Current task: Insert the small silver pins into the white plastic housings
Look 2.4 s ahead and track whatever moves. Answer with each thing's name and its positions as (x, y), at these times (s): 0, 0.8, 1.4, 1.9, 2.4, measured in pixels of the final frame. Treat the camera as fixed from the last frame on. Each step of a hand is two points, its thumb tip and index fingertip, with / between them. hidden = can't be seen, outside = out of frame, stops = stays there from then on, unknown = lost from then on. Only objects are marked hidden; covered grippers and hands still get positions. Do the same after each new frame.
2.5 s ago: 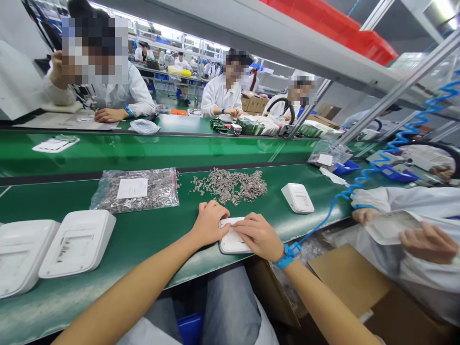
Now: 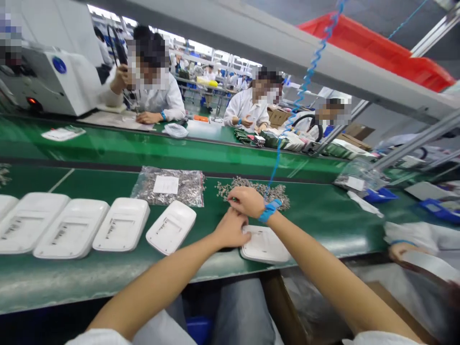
white plastic housing: (264, 244) (265, 247) (263, 244) (264, 244) (242, 261)
left hand: (250, 235)/(248, 227) (250, 233)/(248, 230) (251, 232)/(247, 229) (253, 232)/(248, 229) (220, 253)/(216, 254)
right hand: (232, 202)/(230, 202) (258, 230)/(258, 233) (264, 238)/(259, 239) (267, 239)/(259, 240) (266, 231)/(265, 233)

